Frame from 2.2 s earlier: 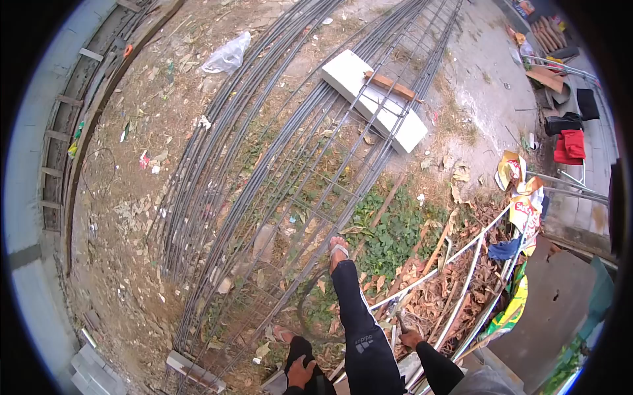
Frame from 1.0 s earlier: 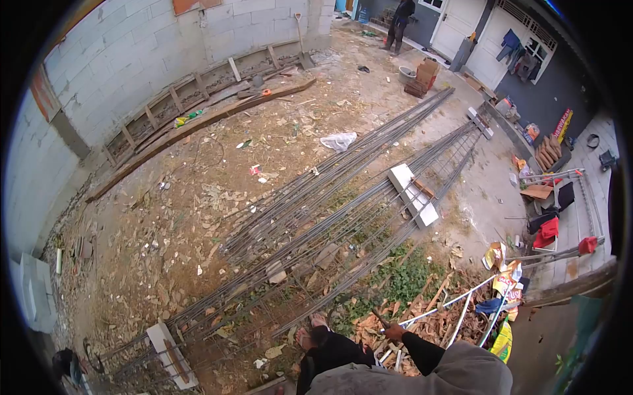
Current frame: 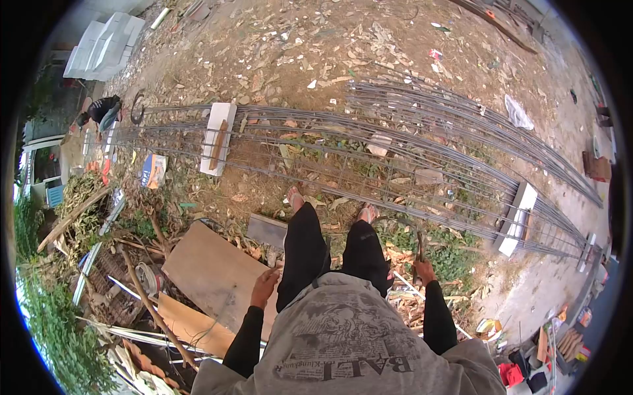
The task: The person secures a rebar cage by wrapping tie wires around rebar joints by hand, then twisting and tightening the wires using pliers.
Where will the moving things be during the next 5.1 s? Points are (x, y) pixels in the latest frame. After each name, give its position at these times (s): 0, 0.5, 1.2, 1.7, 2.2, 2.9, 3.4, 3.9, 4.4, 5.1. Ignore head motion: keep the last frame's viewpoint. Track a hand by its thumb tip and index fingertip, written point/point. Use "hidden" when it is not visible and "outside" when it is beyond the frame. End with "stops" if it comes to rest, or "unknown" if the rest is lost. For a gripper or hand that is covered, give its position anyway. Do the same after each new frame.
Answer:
metal pliers: (420, 250) (373, 268) (327, 234) (307, 218) hidden hidden (371, 214) (347, 142) stops
grey concrete block: (267, 231) (267, 231) (267, 231) (286, 225) (292, 224) (305, 217) stops
left hand: (277, 272)/(276, 271) (233, 215)/(236, 214) (247, 211)/(247, 210) (289, 197)/(287, 198) (297, 188)/(295, 190) (274, 191)/(272, 194) (265, 155)/(263, 156) (345, 157)/(339, 151) (346, 157)/(345, 153) (346, 156)/(346, 147)
right hand: (415, 261)/(414, 261) (364, 275)/(364, 276) (313, 245)/(314, 249) (299, 218)/(299, 220) (323, 227)/(325, 229) (341, 252)/(344, 253) (370, 226)/(373, 218) (354, 142)/(349, 135) (356, 141)/(354, 138) (354, 140)/(355, 140)

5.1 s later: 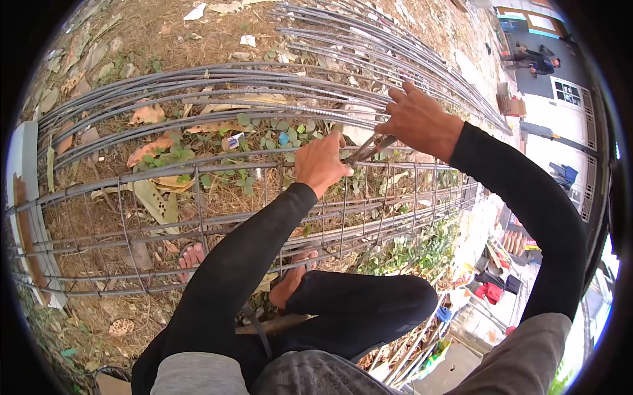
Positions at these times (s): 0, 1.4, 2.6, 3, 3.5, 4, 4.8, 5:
metal pliers: (372, 146) (377, 150) (380, 157) (377, 142) (386, 151) (384, 150) (456, 249) (443, 279)
left hand: (350, 172)/(340, 147) (348, 174)/(339, 145) (349, 175)/(336, 153) (347, 176)/(336, 149) (348, 176)/(339, 144) (347, 175)/(339, 143) (435, 207)/(411, 177) (435, 278)/(426, 256)
right hand: (394, 131)/(385, 130) (389, 146)/(411, 144) (418, 175)/(423, 166) (408, 137)/(396, 116) (419, 164)/(417, 150) (413, 155)/(412, 132) (459, 263)/(446, 266) (434, 301)/(420, 294)

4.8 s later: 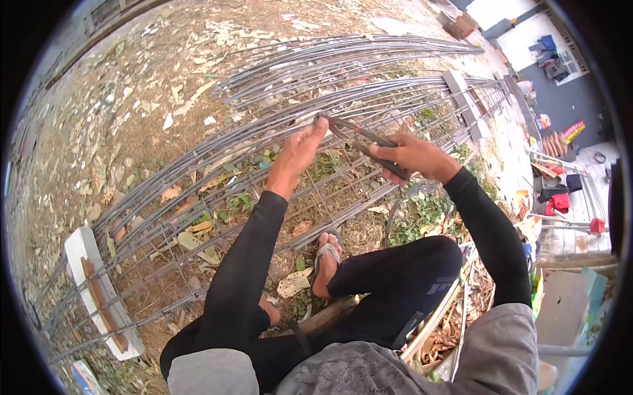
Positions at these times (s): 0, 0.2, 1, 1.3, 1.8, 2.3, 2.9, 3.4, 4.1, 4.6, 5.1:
metal pliers: (364, 141) (342, 156) (337, 233) (366, 228) (383, 199) hidden hidden hidden hidden hidden hidden
thin tie wire: hidden hidden hidden hidden (328, 268) (329, 270) (386, 245) (338, 237) (304, 244) (290, 241) (276, 238)
left hand: (321, 128)/(314, 127) (353, 169)/(352, 164) (300, 262)/(303, 254) (320, 258)/(323, 254) (324, 261)/(327, 256) (334, 278)/(338, 273) (397, 250)/(403, 244) (303, 267)/(300, 261) (289, 246)/(278, 246) stops
right hand: (372, 147)/(378, 161) (375, 190)/(370, 196) (367, 234)/(364, 233) (377, 239)/(381, 234) (399, 236)/(409, 213) (413, 249)/(411, 246) (398, 239)/(383, 241) (381, 216)/(370, 215) (325, 248)/(322, 242) (305, 233)/(305, 232) (281, 238)/(286, 231)

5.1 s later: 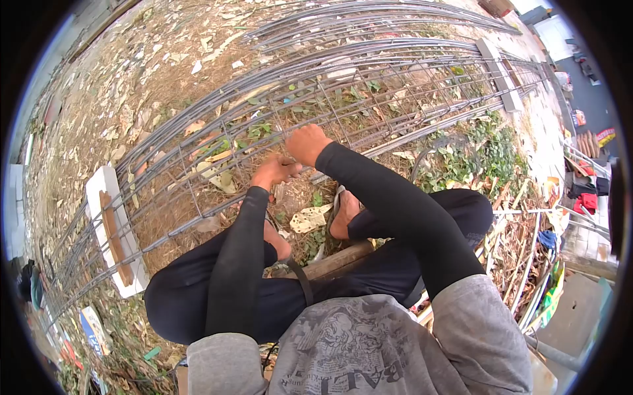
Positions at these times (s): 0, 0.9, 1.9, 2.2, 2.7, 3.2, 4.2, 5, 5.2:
thin tie wire: (291, 158) (371, 135) (352, 139) (343, 135) (348, 142) (351, 149) (346, 152) stops
left hand: (301, 166)/(296, 171) (337, 142)/(329, 139) (352, 145)/(342, 149) (350, 144)/(343, 148) (351, 145)/(345, 148) (351, 144)/(346, 149) (350, 145)/(342, 148) (345, 144)/(335, 149) (346, 146)/(336, 154)
right hand: (295, 156)/(301, 150) (407, 127)/(406, 127) (363, 125)/(364, 125) (349, 129)/(348, 127) (354, 139)/(357, 138) (356, 150)/(352, 155) (354, 176)/(352, 159) (334, 165)/(336, 153) (327, 167)/(328, 160)

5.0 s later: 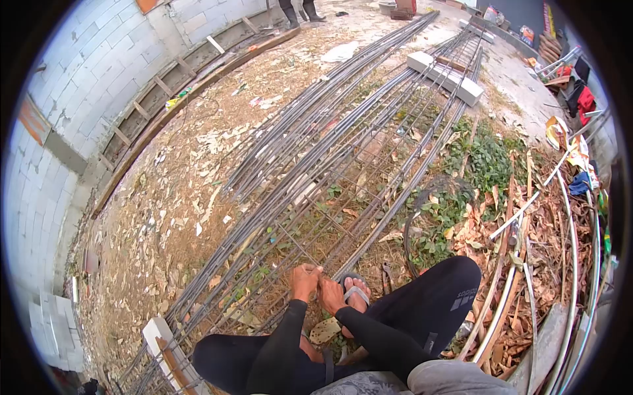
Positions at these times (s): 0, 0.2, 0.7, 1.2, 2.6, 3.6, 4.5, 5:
metal pliers: (386, 278) (386, 278) (386, 278) hidden hidden hidden hidden (353, 271)
right hand: (319, 286)/(317, 275) (315, 289)/(314, 282) (323, 277)/(325, 268) (297, 270)/(300, 266) (327, 270)/(331, 269) (343, 268)/(345, 269) (385, 270)/(396, 270) (363, 285)/(361, 264)

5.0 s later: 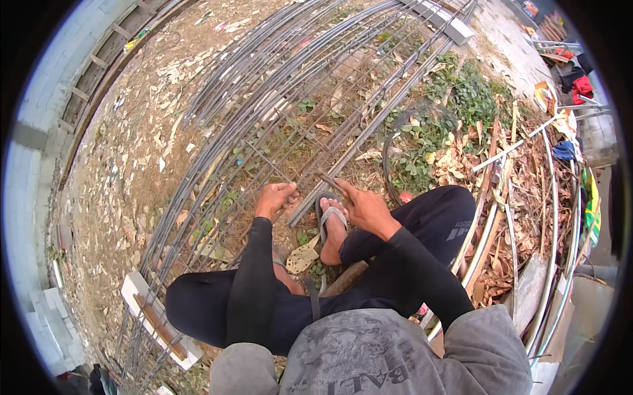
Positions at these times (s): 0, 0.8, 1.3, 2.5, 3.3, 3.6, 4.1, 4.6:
metal pliers: (334, 185) (317, 195) (323, 206) (325, 199) (320, 195) (319, 197) (319, 198) (322, 205)
right hand: (344, 203)/(341, 180) (331, 204)/(323, 182) (321, 218)/(325, 216) (327, 201)/(329, 204) (338, 206)/(350, 203) (331, 210)/(341, 209) (337, 216)/(342, 196) (333, 218)/(338, 226)

